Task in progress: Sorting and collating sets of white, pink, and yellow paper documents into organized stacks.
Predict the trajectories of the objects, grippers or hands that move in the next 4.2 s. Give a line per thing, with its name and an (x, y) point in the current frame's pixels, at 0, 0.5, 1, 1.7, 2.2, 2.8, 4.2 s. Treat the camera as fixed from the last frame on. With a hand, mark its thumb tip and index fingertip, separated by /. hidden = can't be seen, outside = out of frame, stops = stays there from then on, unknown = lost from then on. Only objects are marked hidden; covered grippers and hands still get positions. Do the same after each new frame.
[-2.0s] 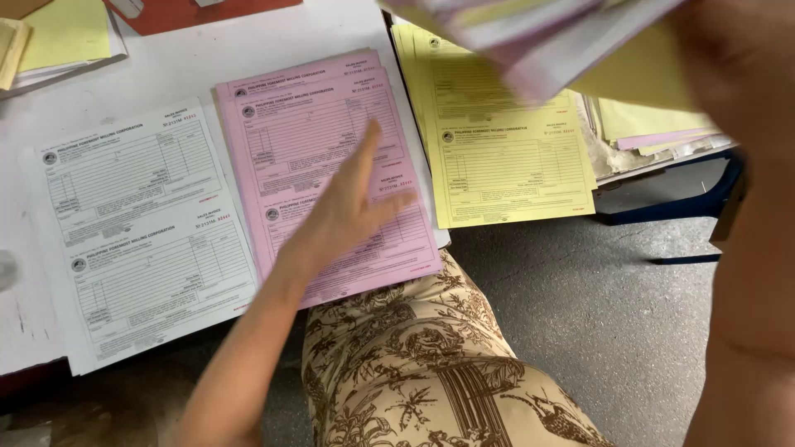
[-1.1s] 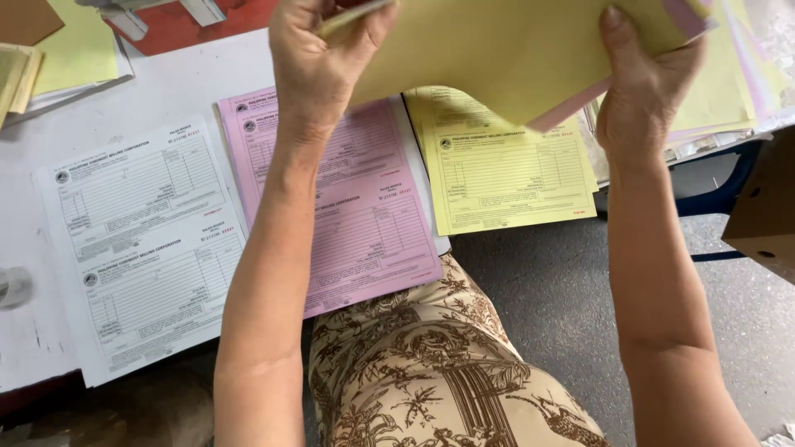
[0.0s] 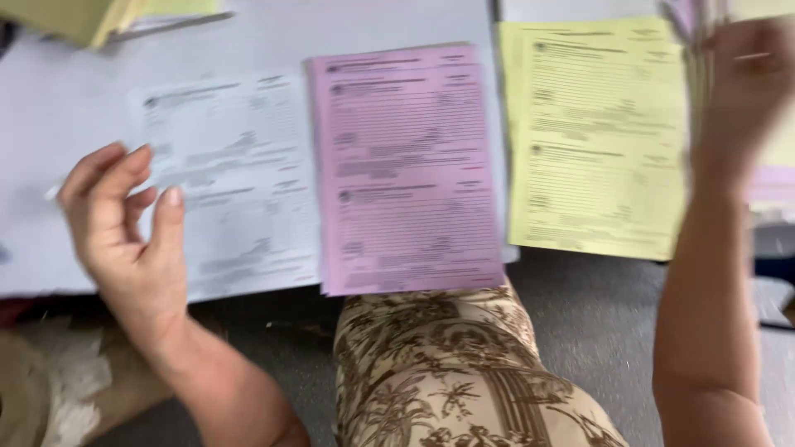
white invoice sheet: (230, 180) (230, 180) (223, 149) (433, 144) (401, 73) (607, 113) hidden
pink invoice sheet: (407, 174) (407, 174) (407, 174) (407, 174) (423, 147) (711, 129) hidden
yellow invoice sheet: (599, 143) (599, 143) (599, 143) (599, 143) (599, 143) (599, 143) (514, 208)
white invoice sheet: hidden hidden (226, 220) (236, 169) (270, 155) (354, 149) (345, 104)
pink invoice sheet: hidden hidden hidden hidden (419, 237) (419, 237) (430, 99)
left hand: (181, 192)/(147, 161) (137, 311)/(114, 296) (263, 308)/(250, 277) (211, 258)/(203, 251) (347, 239)/(357, 225) (397, 258)/(390, 252) (445, 197)/(440, 145)
right hand: (676, 84)/(674, 81) (259, 281)/(255, 278) (286, 92)/(282, 95) (438, 257)/(433, 244) (479, 157)/(476, 156) (587, 232)/(592, 218) (533, 212)/(542, 209)

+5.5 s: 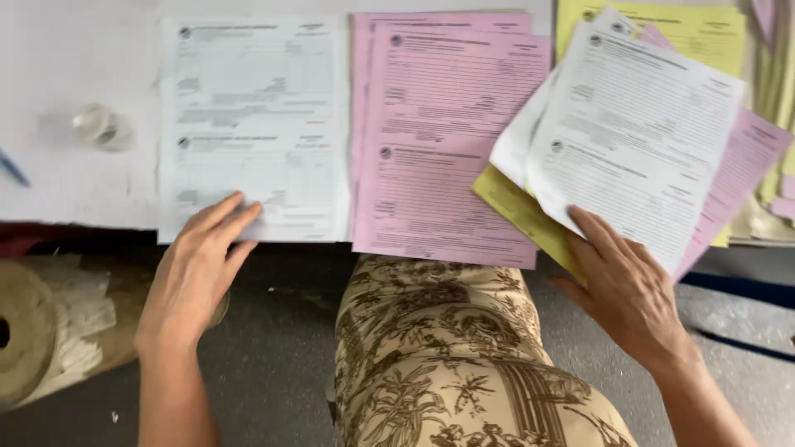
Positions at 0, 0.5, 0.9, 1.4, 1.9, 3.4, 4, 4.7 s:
bundle of collated forms: (634, 149) (652, 146) (632, 135) (639, 144) (693, 139) (678, 107) (699, 123) (668, 138)
white invoice sheet: (255, 128) (249, 135) (305, 99) (399, 108) (478, 63) hidden hidden hidden
pink invoice sheet: (447, 143) (447, 143) (447, 143) (471, 168) (529, 89) hidden hidden hidden
white invoice sheet: hidden hidden (247, 125) (247, 125) (247, 125) (248, 146) (308, 123) (424, 131)
left hand: (251, 250)/(252, 205) (227, 239)/(220, 230) (341, 221)/(368, 213) (397, 224)/(386, 222) (484, 174)/(513, 163) (248, 257)/(242, 243) (377, 214)/(395, 201) (413, 251)/(404, 240)
right hand: (564, 267)/(570, 225) (641, 208)/(655, 189) (625, 200)/(634, 181) (639, 210)/(660, 203) (748, 175)/(765, 140) (705, 178)/(712, 161) (701, 179)/(714, 160) (672, 168)/(684, 153)

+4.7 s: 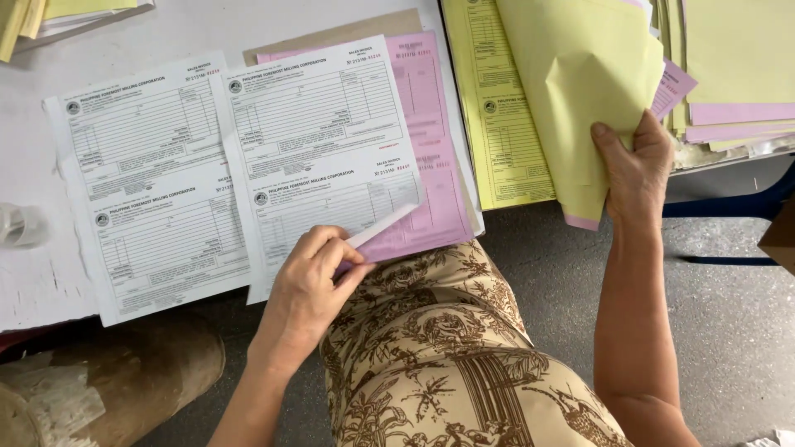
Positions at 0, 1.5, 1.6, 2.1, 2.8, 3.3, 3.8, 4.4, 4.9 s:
bundle of collated forms: (584, 93) (362, 91) (351, 103) (340, 109) (356, 96) (361, 103) (337, 124) (418, 27) (528, 99)
white invoice sheet: (323, 155) (305, 186) (293, 202) (279, 220) (282, 208) hidden hidden hidden hidden
pink invoice sheet: (429, 161) (416, 212) (416, 212) (418, 220) (373, 195) hidden hidden hidden hidden
left hand: (362, 267)/(351, 258) (387, 241)/(356, 247) (383, 232)/(359, 244) (389, 246)/(370, 240) (383, 251)/(382, 236) (381, 281)/(365, 228) (381, 274)/(368, 227) (392, 266)/(388, 221) (393, 277)/(373, 215)
right hand: (596, 121)/(603, 104) (391, 144)/(380, 150) (376, 142)/(365, 155) (368, 204)/(384, 186) (383, 180)/(382, 181) (372, 169)/(380, 167) (378, 205)/(370, 200) (459, 164)/(444, 130) (562, 211)/(548, 185)

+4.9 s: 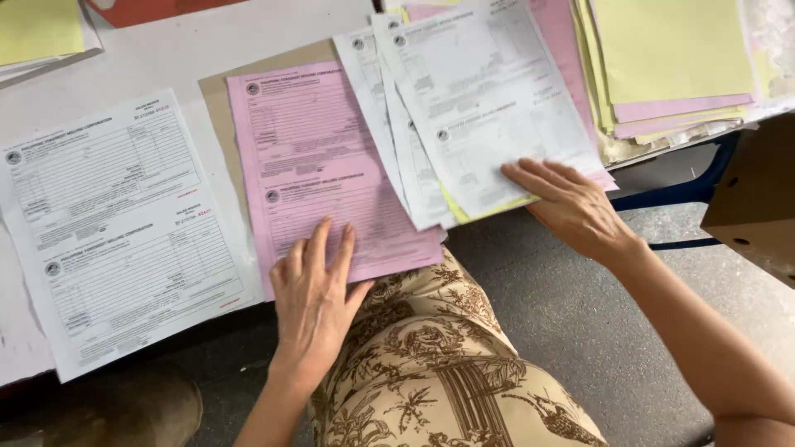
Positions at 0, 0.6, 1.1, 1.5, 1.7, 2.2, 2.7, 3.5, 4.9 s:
bundle of collated forms: (484, 106) (464, 86) (464, 79) (450, 65) (443, 62) (482, 32) (465, 12) (444, 67) (713, 55)
left hand: (372, 288)/(346, 228) (449, 229)/(470, 210) (475, 215)/(479, 195) (447, 187)/(475, 168) (449, 184)/(449, 190) (452, 206)/(450, 206) (361, 73)/outside (292, 23)/(261, 5) (104, 266)/(70, 247)
right hand: (528, 208)/(513, 185) (511, 195)/(519, 182) (506, 168)/(513, 159) (495, 136)/(503, 118) (490, 122)/(493, 101) (523, 46)/(523, 39) outside/(633, 3) (649, 25)/outside (576, 68)/(598, 34)

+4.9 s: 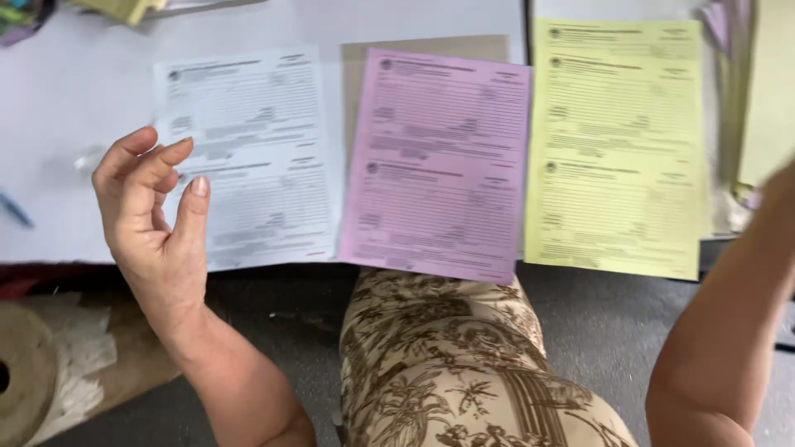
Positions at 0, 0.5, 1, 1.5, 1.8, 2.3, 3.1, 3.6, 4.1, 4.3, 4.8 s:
white invoice sheet: (248, 155) (248, 155) (241, 170) (428, 120) (482, 150) (477, 131) (289, 140) (318, 146) (226, 159) (215, 159) (324, 116)
yellow invoice sheet: hidden hidden hidden hidden hidden outside (752, 81) (783, 14) (453, 147) (449, 144) (527, 93)
left hand: (208, 182)/(187, 157) (160, 305)/(139, 287) (277, 289)/(254, 249) (240, 276)/(232, 266) (250, 289)/(237, 259) (322, 221)/(315, 179) (228, 144)/(229, 122) (247, 173)/(246, 142) (149, 203)/(142, 170) (145, 208)/(129, 175) (590, 146)/(613, 127)
right hand: (694, 93)/(731, 62) (261, 273)/(257, 266) (269, 145)/(270, 141) (437, 227)/(408, 208) (434, 253)/(425, 244) (420, 254)/(406, 227) (751, 165)/(783, 168) (643, 145)/(631, 103) (395, 285)/(387, 224) (400, 290)/(388, 231) (621, 221)/(617, 200)

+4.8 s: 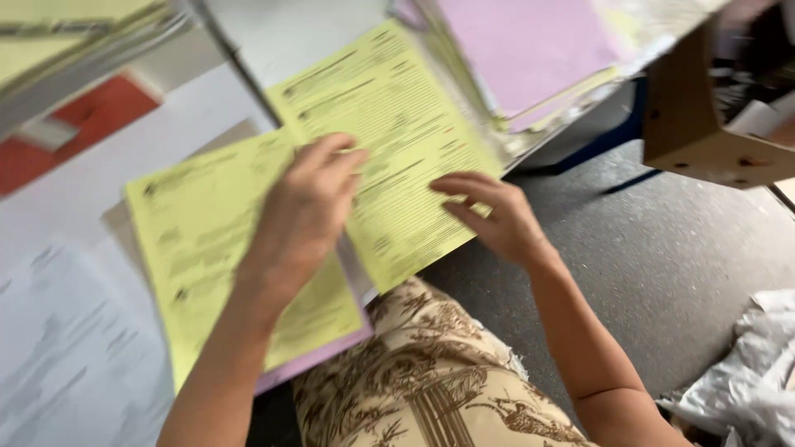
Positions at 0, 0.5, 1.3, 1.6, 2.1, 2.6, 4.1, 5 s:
left hand: (357, 186)/(363, 161) (521, 111)/(514, 101) (488, 100)/(500, 87) (511, 121)/(500, 91) (505, 117)/(500, 86) (493, 103)/(502, 71) (490, 98)/(502, 59) (481, 100)/(492, 65)
right hand: (445, 209)/(433, 194) (578, 76)/(572, 66) (545, 76)/(561, 87) (548, 66)/(565, 84) (544, 71)/(564, 84) (542, 71)/(560, 87) (546, 60)/(551, 74) (557, 35)/(551, 63)

